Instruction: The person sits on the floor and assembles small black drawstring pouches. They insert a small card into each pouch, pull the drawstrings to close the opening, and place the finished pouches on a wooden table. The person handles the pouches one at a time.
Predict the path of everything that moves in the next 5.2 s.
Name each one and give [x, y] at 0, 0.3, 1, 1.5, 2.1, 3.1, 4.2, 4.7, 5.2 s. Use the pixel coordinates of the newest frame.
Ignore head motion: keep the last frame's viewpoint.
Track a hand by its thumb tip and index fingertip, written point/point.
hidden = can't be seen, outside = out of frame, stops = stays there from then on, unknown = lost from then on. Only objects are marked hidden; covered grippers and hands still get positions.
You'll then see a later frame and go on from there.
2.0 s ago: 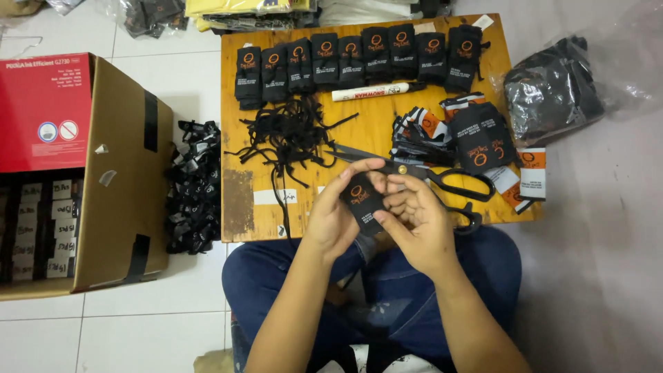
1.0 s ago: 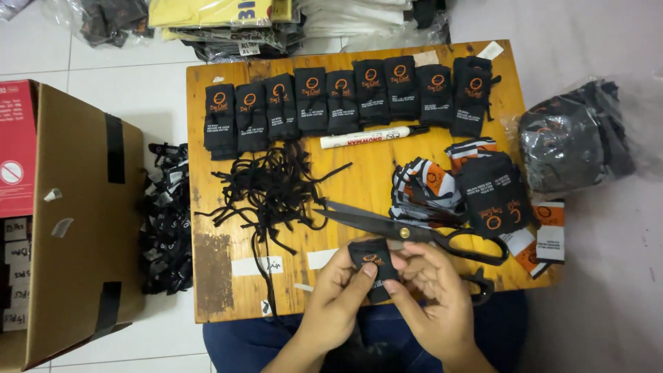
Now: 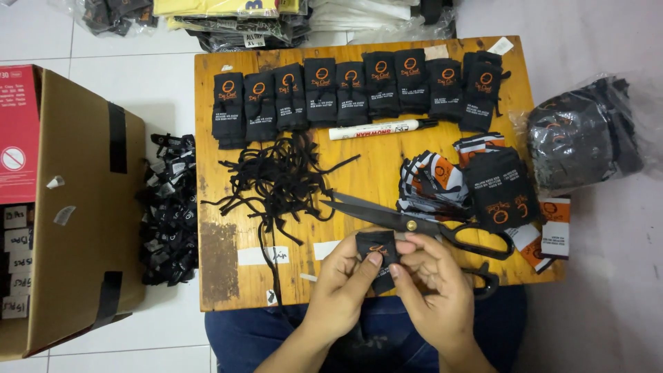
black fabric pouch bundle with orange logo: [378, 261] [379, 262] [380, 260] [376, 247] [379, 247] [376, 250] [377, 254] [378, 265] [376, 268]
small red and white thread snips: hidden hidden hidden hidden outside outside [617, 279] [519, 247] [386, 176]
left hand: [378, 258]/[391, 242] [380, 259]/[392, 238] [382, 257]/[397, 239] [375, 239]/[377, 234] [381, 240]/[386, 221] [375, 243]/[387, 228] [377, 243]/[388, 227] [378, 251]/[389, 237] [378, 253]/[388, 242]
right hand: [394, 273]/[409, 236] [393, 275]/[410, 235] [394, 272]/[404, 233] [392, 267]/[399, 227] [394, 277]/[415, 229] outside [593, 285]/[604, 233] [487, 254]/[496, 212] [392, 184]/[381, 162]

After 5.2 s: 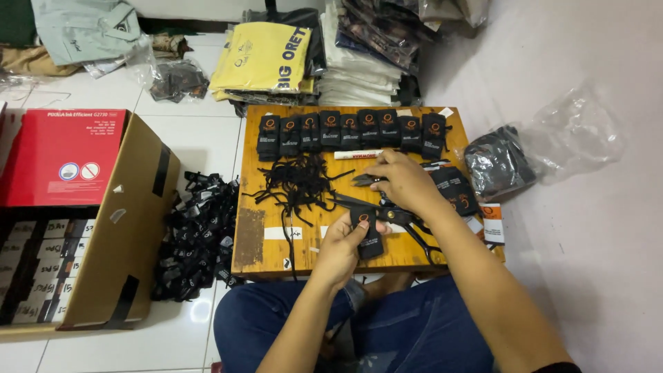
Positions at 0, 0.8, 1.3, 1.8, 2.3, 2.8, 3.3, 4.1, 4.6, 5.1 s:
black fabric pouch bundle with orange logo: [366, 231] [371, 234] [361, 219] [364, 229] [350, 227] [351, 228] [354, 231] [356, 221] stops
left hand: [367, 220]/[373, 214] [372, 227]/[378, 215] [359, 210]/[365, 202] [370, 220]/[375, 200] [342, 205]/[360, 200] [327, 204]/[352, 196] [320, 205]/[351, 192] [354, 210]/[367, 200] [353, 206]/[363, 196] [362, 210]/[363, 194]
right hand: [374, 189]/[367, 176] [380, 219]/[379, 207] [377, 228]/[388, 213] [372, 239]/[377, 254] [364, 242]/[367, 256] [365, 236]/[376, 254] [369, 234]/[376, 256] [380, 229]/[381, 250] [365, 243]/[380, 240] [364, 240]/[380, 238]

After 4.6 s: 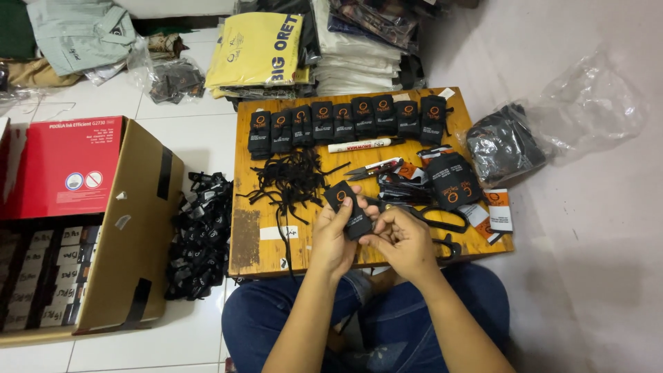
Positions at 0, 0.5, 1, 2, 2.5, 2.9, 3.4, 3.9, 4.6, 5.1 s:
black fabric pouch bundle with orange logo: [349, 209] [349, 209] [348, 208] [349, 204] [354, 208] [364, 215] [377, 213] [287, 206] [254, 197] [270, 207]
black drawstring cord: hidden hidden hidden hidden hidden hidden hidden hidden [300, 208] [374, 213]
left hand: [347, 198]/[358, 186] [356, 202]/[358, 184] [356, 202]/[357, 184] [371, 214]/[359, 181] [353, 198]/[365, 186] [366, 203]/[378, 192] [380, 221]/[375, 215] [289, 207]/[286, 206] [254, 198]/[254, 196] [269, 212]/[271, 205]
right hand: [362, 235]/[378, 231] [361, 233]/[378, 230] [366, 231]/[380, 229] [366, 225]/[379, 219] [371, 223]/[380, 217] [377, 219]/[376, 213] [390, 219]/[390, 215] [379, 233]/[375, 226] [310, 225]/[309, 222] [414, 230]/[413, 224]

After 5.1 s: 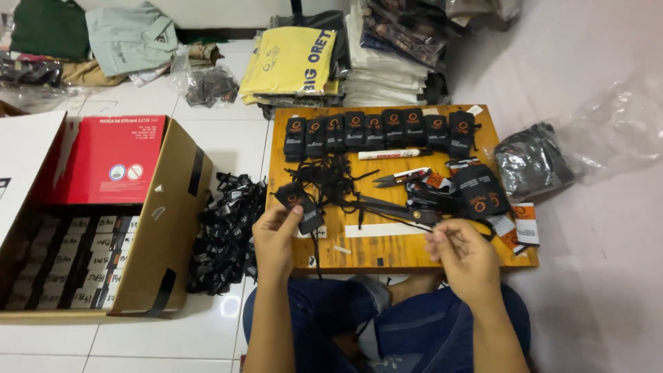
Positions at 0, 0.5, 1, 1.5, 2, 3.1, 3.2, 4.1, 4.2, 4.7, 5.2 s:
black fabric pouch bundle with orange logo: [299, 207] [405, 255] [380, 219] [343, 207] [347, 229] [389, 240] [390, 245] stops
black drawstring cord: [399, 219] [439, 250] [424, 263] [401, 220] [373, 201] [415, 248] [415, 253] [398, 230] [397, 232] [398, 236] [400, 241]
left hand: [298, 211]/[300, 205] [402, 259]/[408, 250] [375, 222]/[384, 212] [341, 206]/[342, 203] [349, 230]/[350, 222] [385, 246]/[387, 241] [384, 250]/[381, 249] [388, 240]/[398, 207] [388, 239]/[385, 207] [395, 250]/[397, 241] [401, 258]/[399, 250]
right hand: [437, 238]/[437, 231] [464, 255]/[460, 253] [478, 297]/[473, 299] [427, 243]/[427, 237] [383, 197]/[383, 195] [439, 264]/[436, 245] [435, 271]/[432, 259] [406, 230]/[401, 229] [405, 230]/[400, 229] stops

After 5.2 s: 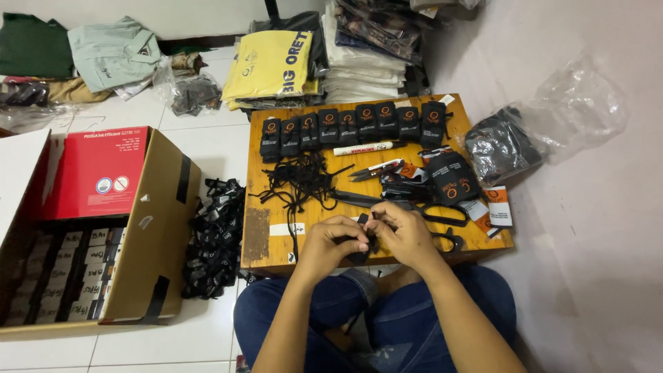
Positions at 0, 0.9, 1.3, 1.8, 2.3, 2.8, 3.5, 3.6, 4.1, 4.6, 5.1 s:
left hand: [370, 249]/[367, 242] [361, 233]/[364, 229] [357, 234]/[360, 230] [358, 234]/[357, 230] [352, 231]/[357, 232] [354, 233]/[357, 237] [355, 230]/[359, 234] [357, 234]/[360, 235] [358, 233]/[358, 232] [358, 234]/[358, 231] [368, 250]/[359, 231]
right hand: [367, 221]/[368, 220] [371, 227]/[366, 209] [367, 230]/[368, 224] [365, 243]/[367, 238] [367, 232]/[370, 238] [365, 239]/[367, 236] [363, 242]/[368, 239] [364, 239]/[370, 236] [371, 238]/[373, 236] [375, 222]/[377, 226] [399, 225]/[386, 221]

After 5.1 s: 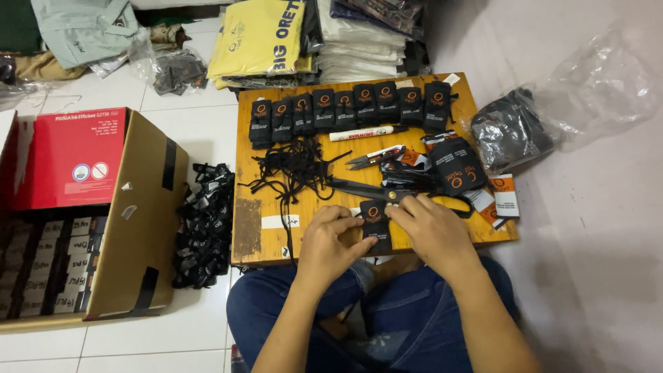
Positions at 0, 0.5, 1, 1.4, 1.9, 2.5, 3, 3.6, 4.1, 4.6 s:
left hand: [371, 243]/[362, 223] [362, 229]/[362, 226] [355, 225]/[354, 226] [362, 230]/[355, 230] [372, 239]/[373, 229] [369, 239]/[378, 197] [371, 257]/[369, 218] [363, 253]/[374, 220] [362, 247]/[367, 225] [364, 247]/[365, 225]
right hand: [405, 217]/[391, 213] [403, 227]/[394, 226] [409, 223]/[397, 226] [404, 225]/[397, 228] [386, 245]/[386, 236] [385, 249]/[397, 228] [398, 243]/[398, 232] [398, 243]/[396, 232] [405, 227]/[399, 222] [409, 230]/[408, 217]

